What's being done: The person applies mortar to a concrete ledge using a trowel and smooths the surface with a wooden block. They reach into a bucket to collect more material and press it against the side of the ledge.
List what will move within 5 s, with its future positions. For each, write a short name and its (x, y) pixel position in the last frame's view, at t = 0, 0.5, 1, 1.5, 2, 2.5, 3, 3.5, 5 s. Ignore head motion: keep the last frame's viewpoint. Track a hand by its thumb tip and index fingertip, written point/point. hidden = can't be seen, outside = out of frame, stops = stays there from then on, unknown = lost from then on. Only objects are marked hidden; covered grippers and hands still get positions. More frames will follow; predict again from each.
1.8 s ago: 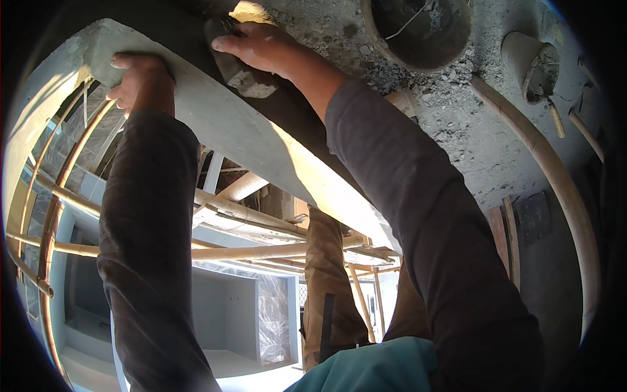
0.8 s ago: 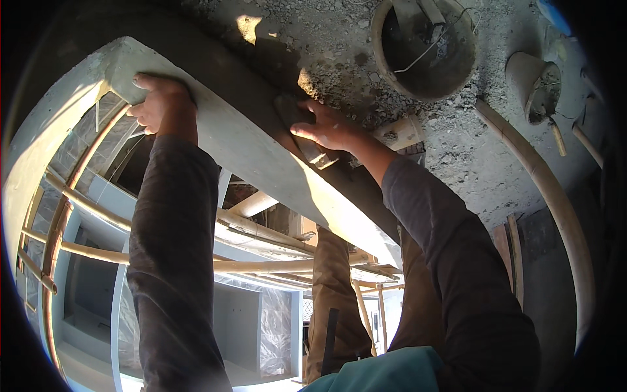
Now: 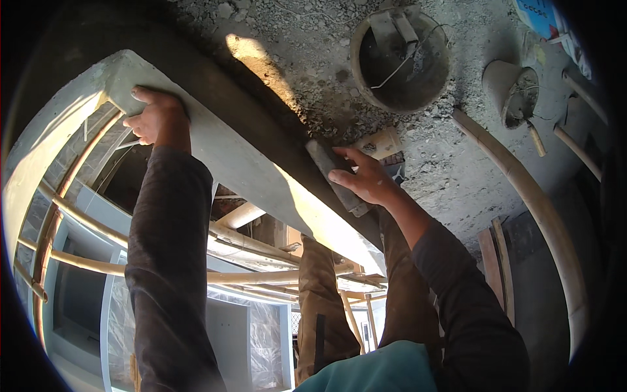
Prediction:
grey rectangular smoothing block: (337, 177) (431, 73) (416, 56) (417, 65) (404, 88) (277, 100) (176, 51) (191, 46) (155, 46)
right hand: (331, 175)/(338, 148) (409, 78)/(413, 64) (400, 53)/(416, 44) (396, 65)/(406, 60) (408, 99)/(408, 67) (275, 124)/(285, 60) (170, 59)/(167, 18) (168, 35)/(185, 5) (128, 35)/(148, 3)

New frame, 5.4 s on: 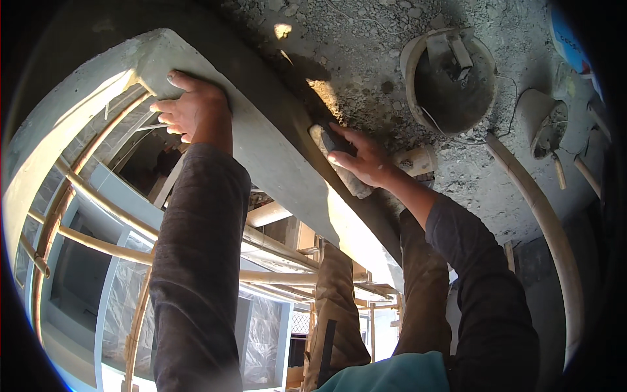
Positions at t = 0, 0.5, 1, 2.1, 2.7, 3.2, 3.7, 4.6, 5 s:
grey rectangular smoothing block: (340, 160) (291, 108) (223, 34) (363, 190) (444, 94) (449, 102) (303, 111) (249, 51) (338, 155)
right hand: (320, 150)/(323, 116) (270, 108)/(280, 70) (189, 9)/outside (352, 177)/(361, 156) (448, 107)/(445, 76) (450, 120)/(461, 88) (299, 119)/(311, 73) (219, 42)/(236, 9) (323, 149)/(330, 116)

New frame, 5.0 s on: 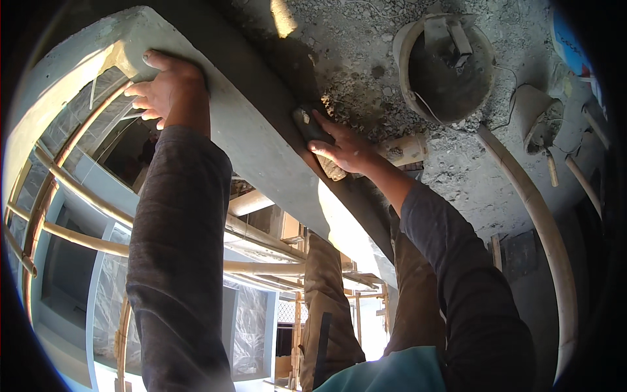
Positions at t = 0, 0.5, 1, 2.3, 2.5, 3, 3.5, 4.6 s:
grey rectangular smoothing block: (319, 142) (243, 30) (265, 27) (325, 149) (215, 15) (315, 140) (245, 80) outside
left hand: (147, 52)/(127, 95) (153, 57)/(127, 88) (158, 45)/(136, 56) (158, 47)/(136, 43) (166, 43)/(143, 38) (164, 48)/(140, 45) (168, 46)/(145, 41) (177, 39)/(150, 35)
right hand: (304, 136)/(312, 101) (215, 23)/outside (245, 25)/(256, 4) (312, 148)/(319, 114) (184, 1)/outside (300, 136)/(310, 103) (236, 84)/(247, 43) outside

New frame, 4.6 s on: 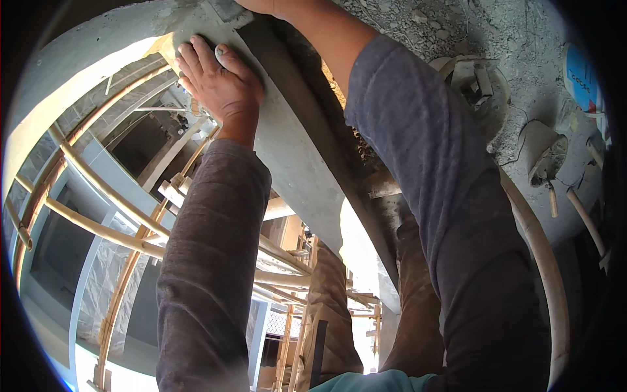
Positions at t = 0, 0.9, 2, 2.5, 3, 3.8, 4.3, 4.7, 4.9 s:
grey rectangular smoothing block: (228, 11) (303, 113) (255, 39) (260, 80) (343, 199) (404, 234) (455, 110) (461, 188) (364, 195)
left hand: (217, 49)/(188, 39) (217, 56)/(186, 48) (214, 48)/(185, 40) (205, 50)/(177, 42) (201, 48)/(173, 42) (196, 46)/(171, 37) (199, 46)/(176, 36) (194, 51)/(169, 42) (197, 49)/(173, 41)
right hand: outside (287, 114)/(303, 81) (242, 42)/(263, 16) (261, 81)/(273, 52) (336, 199)/(341, 170) (398, 241)/(407, 211) (449, 124)/(452, 104) (456, 202)/(471, 172) (366, 205)/(371, 159)

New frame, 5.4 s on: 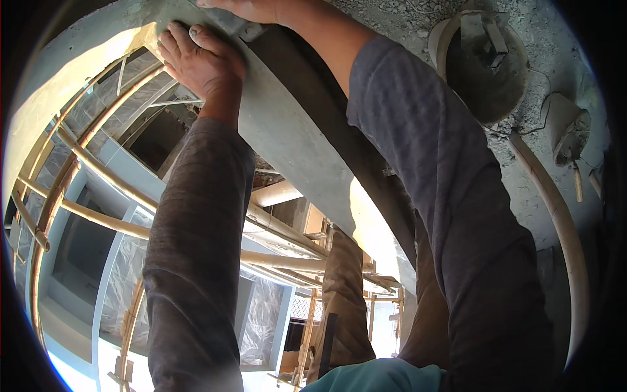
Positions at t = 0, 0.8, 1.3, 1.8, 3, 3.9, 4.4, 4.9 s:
grey rectangular smoothing block: (230, 20) (231, 21) (223, 3) (321, 101) (276, 39) (338, 125) (262, 41) (228, 17)
left hand: (195, 26)/(168, 22) (193, 34)/(164, 33) (197, 29)/(168, 27) (193, 32)/(162, 32) stops
right hand: (199, 11)/outside (223, 25)/outside outside (319, 102)/(317, 65) (275, 48)/(274, 11) (329, 117)/(327, 85) (257, 41)/(266, 13) (223, 18)/outside

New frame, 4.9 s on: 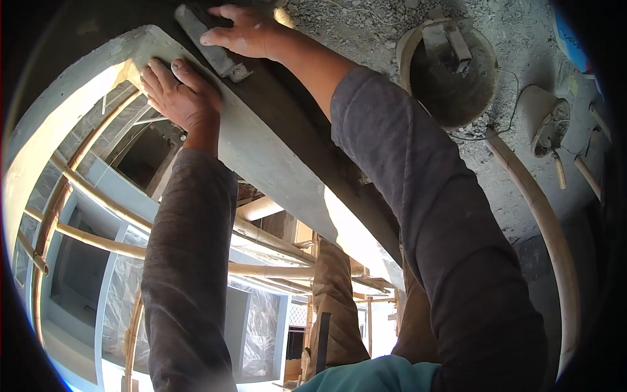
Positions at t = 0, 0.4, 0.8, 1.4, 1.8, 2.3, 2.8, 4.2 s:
grey rectangular smoothing block: (211, 43) (303, 112) (242, 47) (257, 80) (176, 33) (286, 104) (342, 180) (295, 132)
right hand: (206, 46)/(222, 15) (288, 107)/(294, 80) (225, 49)/(237, 24) (247, 85)/(254, 50) (164, 10)/outside (281, 103)/(289, 73) (332, 178)/(332, 143) (296, 136)/(298, 101)

